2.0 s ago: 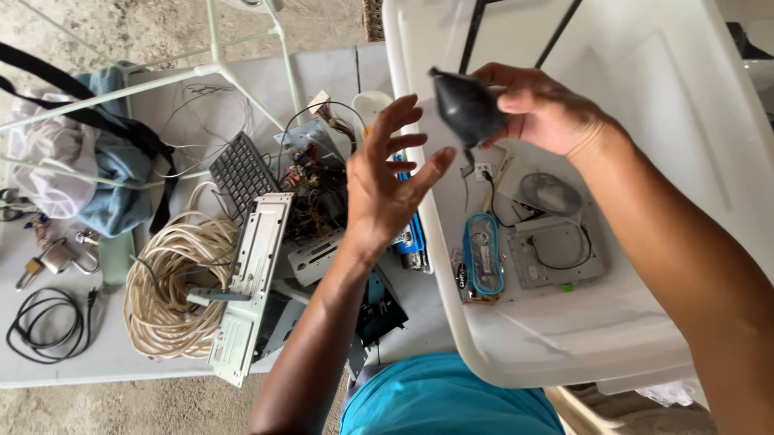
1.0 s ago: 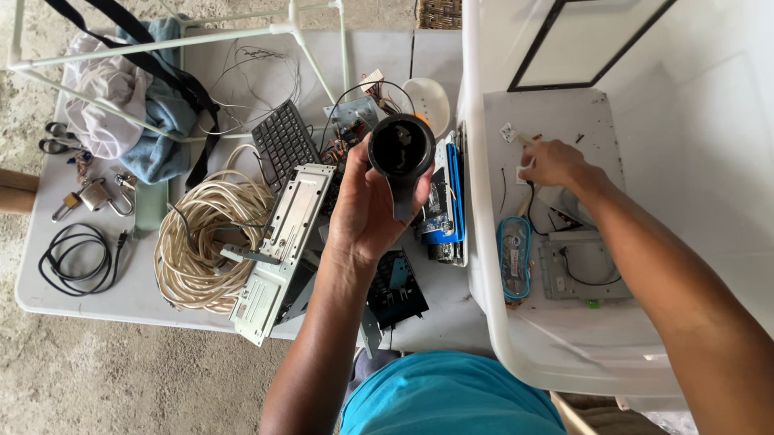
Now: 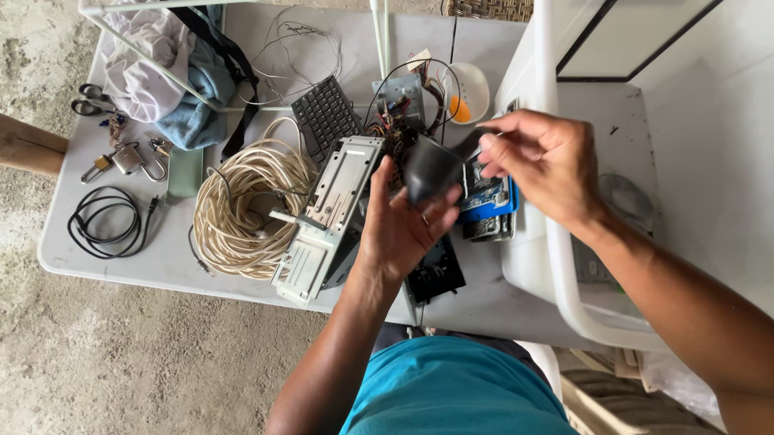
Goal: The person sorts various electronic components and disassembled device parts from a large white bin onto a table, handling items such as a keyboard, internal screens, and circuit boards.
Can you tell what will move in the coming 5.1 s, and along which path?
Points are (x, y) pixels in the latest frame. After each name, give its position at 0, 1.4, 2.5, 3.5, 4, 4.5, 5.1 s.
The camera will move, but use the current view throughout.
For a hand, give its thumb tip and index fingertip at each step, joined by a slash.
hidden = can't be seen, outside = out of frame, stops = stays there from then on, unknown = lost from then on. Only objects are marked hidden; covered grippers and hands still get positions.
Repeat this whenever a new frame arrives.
black plastic scoop cup: (433, 168) (456, 214) stops
clear bag with coiled cable: (626, 203) (626, 203) (616, 155) (576, 114) (485, 92) (414, 136) (430, 135)
beige angled plastic bracket: (572, 132) (572, 132) (572, 132) (582, 135) (587, 136) (599, 128) (539, 95)
thin black cable with connector: (630, 220) (630, 220) (630, 220) (630, 220) (604, 209) (637, 229) (640, 216)
left hand: (384, 167)/(436, 177) (412, 239)/(417, 233) (611, 173)/(608, 150) (584, 149)/(568, 123) (503, 133)/(481, 102) (419, 163)/(392, 122) (531, 127)/(518, 96)
right hand: (485, 142)/(481, 136) (444, 249)/(458, 222) (651, 159)/(648, 146) (568, 183)/(572, 163) (567, 173)/(572, 164) (602, 150)/(599, 144) (603, 151)/(577, 115)

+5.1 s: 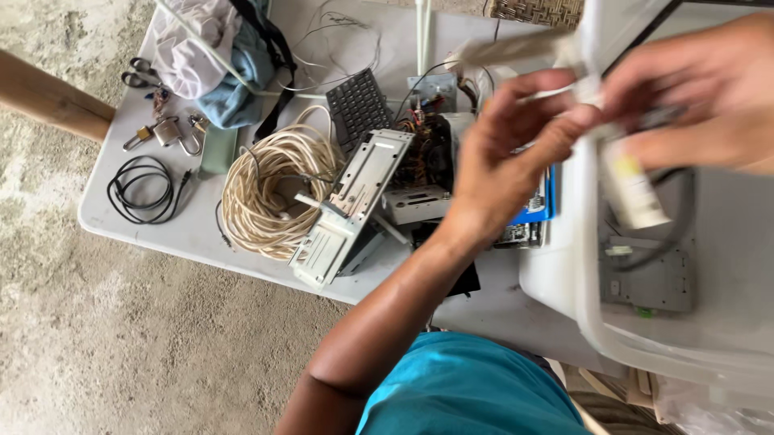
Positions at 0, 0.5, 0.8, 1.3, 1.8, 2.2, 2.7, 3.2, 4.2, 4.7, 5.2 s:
beige angled plastic bracket: (587, 91) (346, 151) (366, 171) (396, 168) (404, 166) stops
thin black cable with connector: (677, 224) (435, 137) (491, 107) (480, 127) stops
black-framed touchscreen glass: (641, 30) (641, 30) (641, 30) (641, 30) (671, 40) (679, 55) (676, 118) (668, 120) (442, 151) (501, 113) (535, 144)
gray metal disc drive: (649, 272) (649, 272) (649, 272) (649, 272) (649, 272) (649, 272) (649, 272) (639, 265) (713, 211) (725, 187) (688, 191)
left hand: (575, 121)/(564, 90) (347, 158)/(346, 153) (362, 185)/(367, 175) (395, 176)/(395, 170) (504, 139)/(505, 122) (618, 134)/(613, 81) (654, 137)/(654, 95) (614, 137)/(622, 89) (404, 158)/(400, 125) (523, 115)/(517, 97) (568, 109)/(551, 72)
right hand: (645, 156)/(622, 117) (418, 102)/(406, 70) (397, 116)/(382, 113) (578, 32)/(573, 25) (706, 15)/outside (709, 48)/(729, 56) (741, 96)/(735, 102) (652, 265)/(652, 238) (735, 224)/(735, 203) (772, 173)/(764, 163) (765, 181)/(756, 177)

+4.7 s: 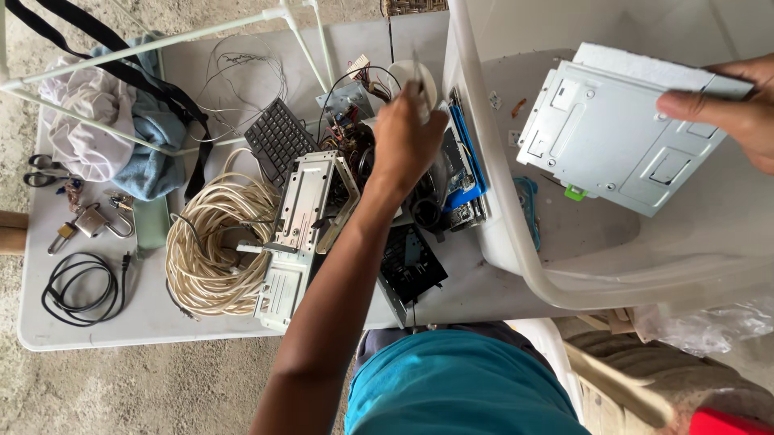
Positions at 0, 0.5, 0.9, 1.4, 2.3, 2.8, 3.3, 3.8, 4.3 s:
black-framed touchscreen glass: (417, 115) (459, 133) (441, 117) (395, 141) (442, 127) stops
gray metal disc drive: (626, 129) (599, 141) (571, 173) (581, 178) (492, 217) (437, 203) (426, 197) (447, 151) (447, 151)
small black plastic piece: (562, 152) (562, 152) (562, 152) (562, 152) (562, 152) (562, 152) (562, 152) (562, 152) (531, 124)
left hand: (437, 111)/(426, 96) (476, 93)/(450, 63) (449, 89)/(429, 62) (383, 148)/(362, 106) (449, 132)/(424, 123) (389, 188)/(376, 167) (413, 210)/(394, 183) (441, 138)/(438, 119) (553, 139)/(553, 79)
right hand: (663, 102)/(655, 94) (661, 110)/(653, 108) (621, 145)/(609, 133) (631, 152)/(621, 142) (496, 196)/(494, 169) (425, 184)/(423, 173) (402, 155)/(400, 153) (555, 148)/(555, 119) (529, 120)/(524, 119)

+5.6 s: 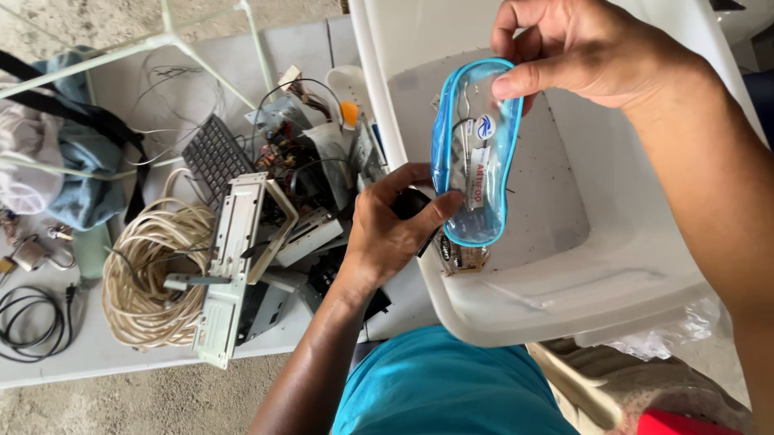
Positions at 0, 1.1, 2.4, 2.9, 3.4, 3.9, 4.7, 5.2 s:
black-framed touchscreen glass: (369, 147) (369, 147) (369, 147) (369, 147) (369, 147) (369, 147) (369, 147) (355, 157)
gray metal disc drive: (365, 172) (365, 172) (365, 172) (365, 172) (365, 172) (365, 172) (365, 172) (365, 266)
small black plastic piece: (414, 211) (253, 325) hidden hidden hidden hidden hidden hidden
blue-trimmed clear pouch: (476, 151) (268, 255) (287, 187) stops
black and gold packet: (461, 254) (461, 254) (461, 254) (455, 252) (458, 175) (393, 239) (246, 260) (238, 265)
left hand: (453, 201)/(446, 187) (269, 297)/(275, 289) (332, 213)/(315, 174) (378, 187)/(375, 156) (373, 189)/(370, 166) (389, 230)/(379, 203) (247, 245)/(193, 223) (373, 195)/(390, 170)
right hand: (505, 89)/(508, 60) (306, 274)/(287, 248) (499, 146)/(496, 131) (459, 251)/(443, 222) (467, 178)/(473, 174) (454, 238)/(444, 236) (324, 308)/(311, 264) (435, 262)/(423, 250)

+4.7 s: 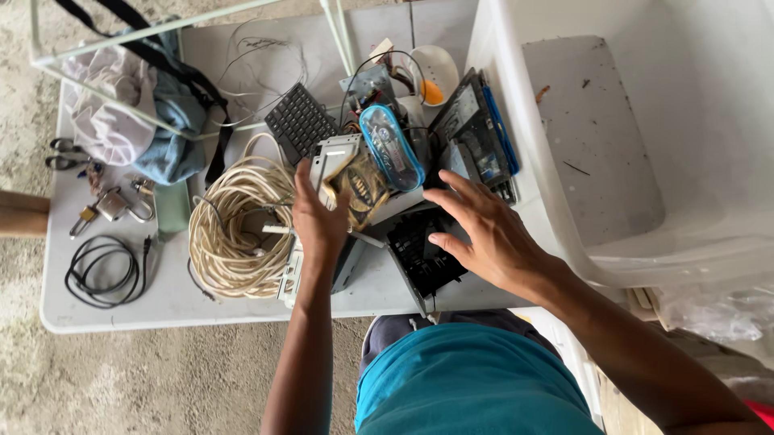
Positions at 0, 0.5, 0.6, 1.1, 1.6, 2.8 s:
black-framed touchscreen glass: (469, 121) (451, 111) (450, 108) (443, 146) hidden hidden
gray metal disc drive: (457, 163) (461, 210) (457, 207) (440, 200) (425, 213) (428, 213)
stack of blue and silver tablet parts: (497, 135) (497, 135) (497, 135) (473, 151) (443, 159) (445, 160)
left hand: (346, 184)/(304, 156) (469, 146)/(490, 121) (462, 140)/(494, 118) (422, 154)/(450, 134) (405, 162)/(405, 137) (408, 155)/(390, 123)
right hand: (435, 236)/(431, 189) (568, 182)/(558, 169) (536, 233)/(523, 231) (469, 219)/(483, 206) (458, 231)/(472, 188) (467, 234)/(473, 196)

